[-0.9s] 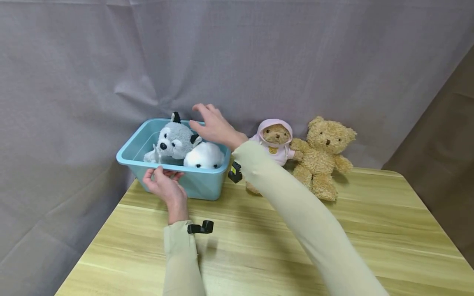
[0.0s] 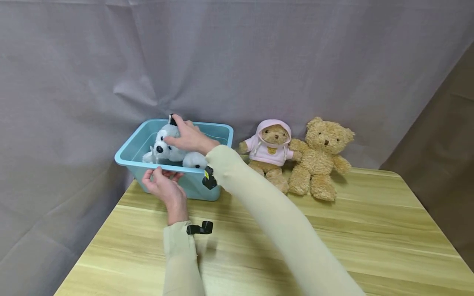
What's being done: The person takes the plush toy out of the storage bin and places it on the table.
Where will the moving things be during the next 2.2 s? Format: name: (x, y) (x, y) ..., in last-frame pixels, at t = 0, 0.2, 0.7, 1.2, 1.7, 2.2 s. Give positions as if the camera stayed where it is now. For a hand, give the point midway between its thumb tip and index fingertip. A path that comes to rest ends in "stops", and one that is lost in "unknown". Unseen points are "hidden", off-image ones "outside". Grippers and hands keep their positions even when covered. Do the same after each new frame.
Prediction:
gray and white husky plush: (167, 148) (164, 150) (162, 150) (162, 146) (167, 135) (176, 123)
right hand: (178, 126) (174, 131) (173, 136) (176, 129) (189, 110) (201, 95)

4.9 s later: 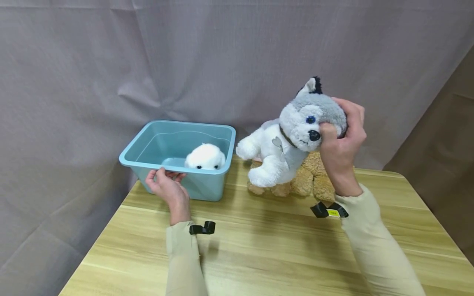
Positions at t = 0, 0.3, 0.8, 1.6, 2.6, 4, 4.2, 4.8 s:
gray and white husky plush: (290, 138) (286, 137) (286, 136) (288, 152) (278, 166) (278, 173) stops
left hand: (170, 167) (169, 149) (155, 134) (137, 124) stops
right hand: (334, 111) (335, 113) (339, 115) (334, 132) (308, 146) (294, 146) (289, 142) (270, 128)

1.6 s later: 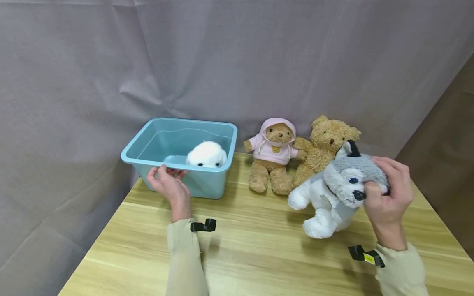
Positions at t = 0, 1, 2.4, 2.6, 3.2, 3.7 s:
gray and white husky plush: (338, 192) (325, 204) (328, 212) stops
right hand: (382, 169) (353, 182) (338, 182) (333, 178) (313, 166) (292, 157)

